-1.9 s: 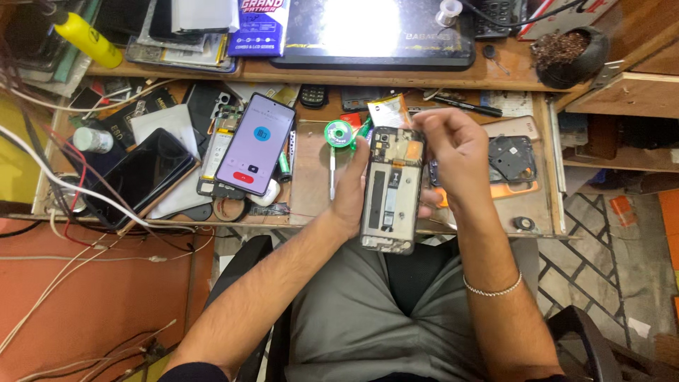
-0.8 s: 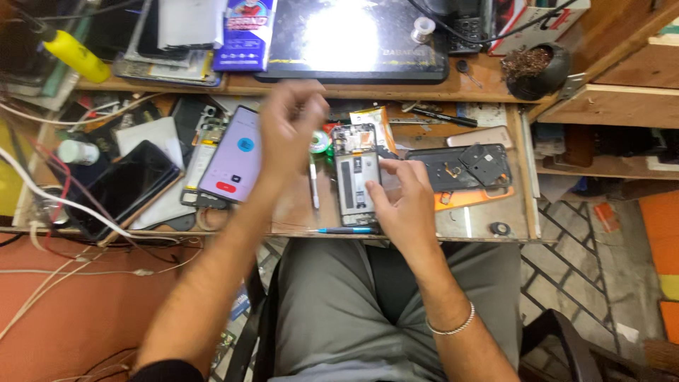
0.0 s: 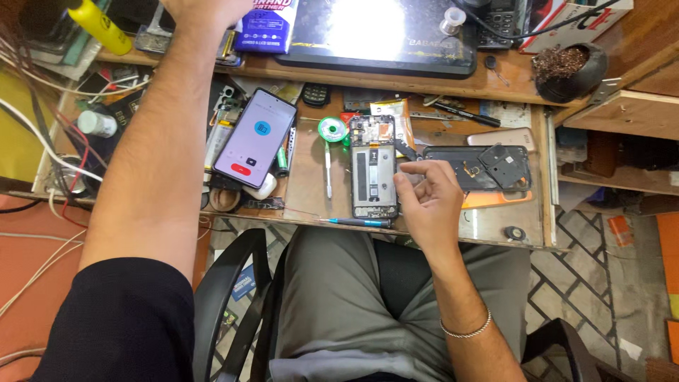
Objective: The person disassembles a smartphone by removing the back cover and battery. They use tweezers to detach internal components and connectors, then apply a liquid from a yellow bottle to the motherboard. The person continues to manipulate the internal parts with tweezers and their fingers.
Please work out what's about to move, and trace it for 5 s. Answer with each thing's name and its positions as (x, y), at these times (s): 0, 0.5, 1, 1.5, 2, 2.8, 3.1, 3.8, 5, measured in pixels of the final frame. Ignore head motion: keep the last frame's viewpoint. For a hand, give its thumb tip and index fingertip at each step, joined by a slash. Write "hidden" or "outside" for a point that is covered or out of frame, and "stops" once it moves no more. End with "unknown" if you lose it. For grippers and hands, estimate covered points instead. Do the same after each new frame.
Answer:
opened phone chassis with orange flex cable: (373, 168) (373, 168) (373, 168) (373, 168) (373, 168) (365, 169) (371, 169) (363, 157) (352, 154)
replacement screen with black frame: hidden hidden (338, 176) (338, 175) (425, 125) (441, 135) (437, 136) (431, 135) (410, 151)
white protective sleeve: (266, 39) (300, 60) (302, 111) (202, 90) (154, 225) hidden hidden hidden hidden
phone motherboard with copper shield: (375, 131) (375, 131) (375, 131) (375, 131) (375, 131) (364, 134) (371, 133) (362, 119) (357, 114)
right hand: (401, 176)/(406, 168) (377, 181)/(380, 167) (365, 185)/(373, 173) (391, 196)/(390, 184) (429, 179)/(458, 160) (430, 183)/(454, 162) (441, 180)/(450, 160) (449, 178)/(444, 160) (434, 162)/(425, 160)

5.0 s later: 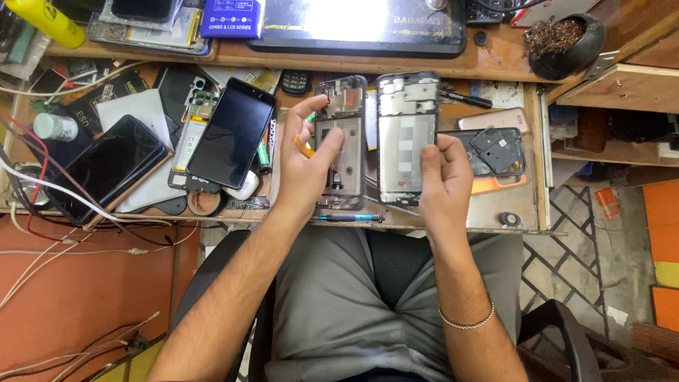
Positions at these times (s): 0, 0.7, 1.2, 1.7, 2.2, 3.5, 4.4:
opened phone chassis with orange flex cable: (342, 143) (344, 146) (337, 150) (305, 142) (317, 151) (354, 173) (361, 190)
replacement screen with black frame: (407, 139) (395, 146) (387, 150) (395, 170) stops
long metal tweezers: (390, 205) (390, 205) (390, 205) (390, 205) hidden (476, 125) (473, 162)
phone motherboard with copper shield: (345, 99) (346, 108) (339, 109) (303, 98) (311, 105) (356, 128) (368, 145)
left hand: (337, 132)/(325, 104) (355, 159)/(326, 106) (325, 153)/(313, 108) (269, 116)/(319, 98) (264, 104)/(315, 81) (320, 114)/(370, 102) (337, 127)/(387, 117)
right hand: (429, 146)/(419, 144) (399, 161)/(425, 121) (407, 160)/(421, 145) (427, 167)/(433, 162) (360, 171)/(356, 164) (472, 128)/(489, 114) (436, 160)/(445, 148)

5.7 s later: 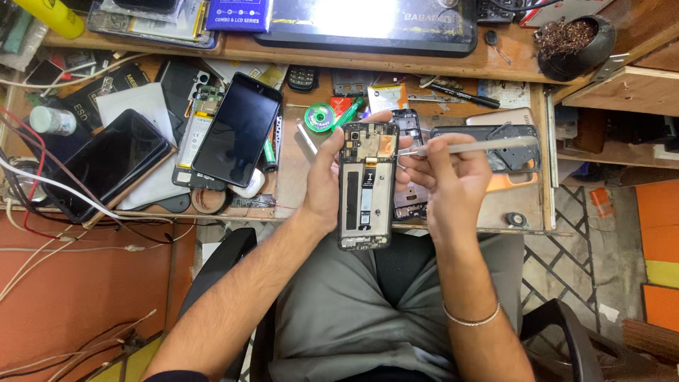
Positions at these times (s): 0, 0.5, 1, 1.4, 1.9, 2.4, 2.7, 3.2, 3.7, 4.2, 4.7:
long metal tweezers: (469, 146) (489, 161) (465, 168) (469, 155) (464, 165) (419, 158) (454, 138) (468, 137) (460, 138) (445, 124) (505, 114)
phone motherboard with copper shield: (373, 143) (371, 144) (373, 147) (374, 148) (372, 148) (374, 148) (375, 148) (370, 143) (371, 142) (376, 150) (443, 109)
left hand: (337, 127)/(387, 114) (334, 124)/(389, 115) (339, 127)/(389, 119) (341, 128)/(388, 120) (339, 131)/(386, 120) (345, 135)/(383, 122) (345, 131)/(384, 120) (329, 122)/(383, 115) (331, 120)/(385, 113) (340, 126)/(383, 129) (330, 123)/(383, 112)
right hand: (437, 144)/(436, 146) (457, 153)/(460, 144) (422, 157)/(433, 144) (423, 149)/(435, 137) (420, 154)/(428, 150) (397, 149)/(405, 151) (410, 137)/(418, 141) (422, 135)/(428, 135) (440, 136)/(436, 132) (420, 141)/(411, 141) (462, 120)/(462, 126)

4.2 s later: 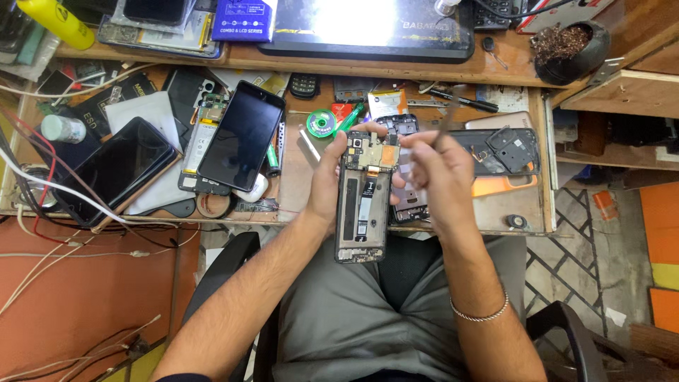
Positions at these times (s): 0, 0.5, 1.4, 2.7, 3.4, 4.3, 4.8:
opened phone chassis with orange flex cable: (365, 197) (361, 195) (325, 168) (345, 173) (342, 170) (371, 189) (368, 209)
long metal tweezers: (443, 127) (503, 118) (449, 113) (510, 159) (388, 196) (447, 128) (409, 148)
phone motherboard with copper shield: (375, 154) (440, 113) (409, 130) (470, 172) stops
left hand: (339, 130)/(382, 133) (330, 127)/(382, 116) (275, 109)/(337, 96) (301, 112)/(361, 100) (292, 113)/(350, 92) (321, 128)/(390, 133) (371, 152)/(392, 137)
right hand: (418, 144)/(410, 144) (461, 124)/(461, 129) (431, 124)/(433, 116) (492, 167)/(505, 154) (371, 211)/(364, 196) (425, 154)/(414, 134) (391, 162)/(392, 141)

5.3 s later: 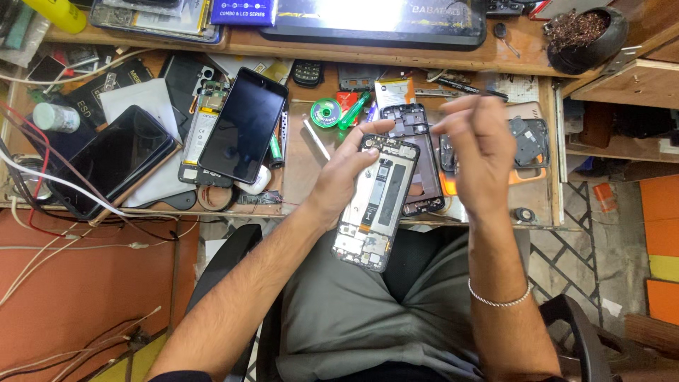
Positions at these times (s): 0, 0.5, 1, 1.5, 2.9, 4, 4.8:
opened phone chassis with orange flex cable: (376, 204) (382, 204) (381, 207) (380, 205) (365, 158) (371, 179) (371, 189)
long metal tweezers: (441, 156) (465, 175) (465, 172) (442, 199) (376, 199) (415, 117) (521, 127)
left hand: (374, 154)/(395, 127) (386, 160)/(395, 123) (390, 165)/(398, 124) (386, 161)/(396, 124) (310, 113)/(363, 92) (316, 110)/(383, 99) (332, 109)/(399, 109)
right hand: (452, 122)/(441, 133) (432, 165)/(446, 156) (427, 162)/(433, 156) (406, 177)/(413, 169) (357, 199)/(365, 181) (397, 128)/(404, 107) (503, 121)/(477, 135)

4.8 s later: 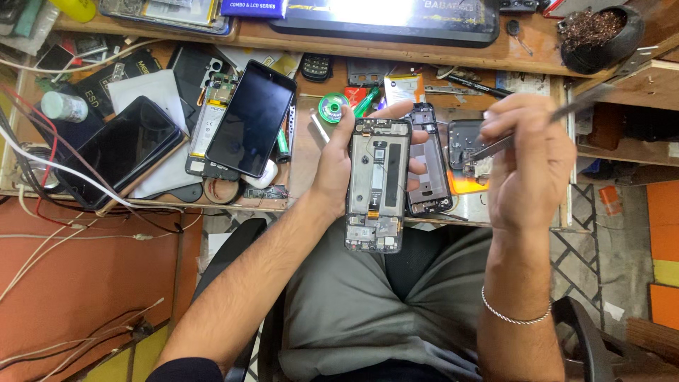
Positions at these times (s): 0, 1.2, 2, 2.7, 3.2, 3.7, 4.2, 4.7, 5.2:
opened phone chassis with orange flex cable: (378, 186) (383, 194) (380, 197) (378, 198) (377, 197) (377, 198) (384, 202) stops
long metal tweezers: (536, 125) (455, 165) (447, 184) (427, 195) (424, 199) (415, 208) (522, 167) (489, 135) (478, 123)
left hand: (341, 102)/(409, 104) (364, 112)/(422, 111) (365, 113)/(413, 129) (365, 115)/(411, 128) (362, 116)/(409, 127) (365, 124)/(408, 128) (391, 164)/(419, 141) (397, 171)/(421, 145) (397, 171)/(421, 140)
right hand: (518, 118)/(490, 132) (420, 155)/(431, 145) (413, 173)/(421, 157) (401, 186)/(401, 170) (399, 200)/(399, 173) (394, 221)/(396, 172) (486, 162)/(492, 152) (435, 153)/(432, 139) (434, 147)/(428, 134)

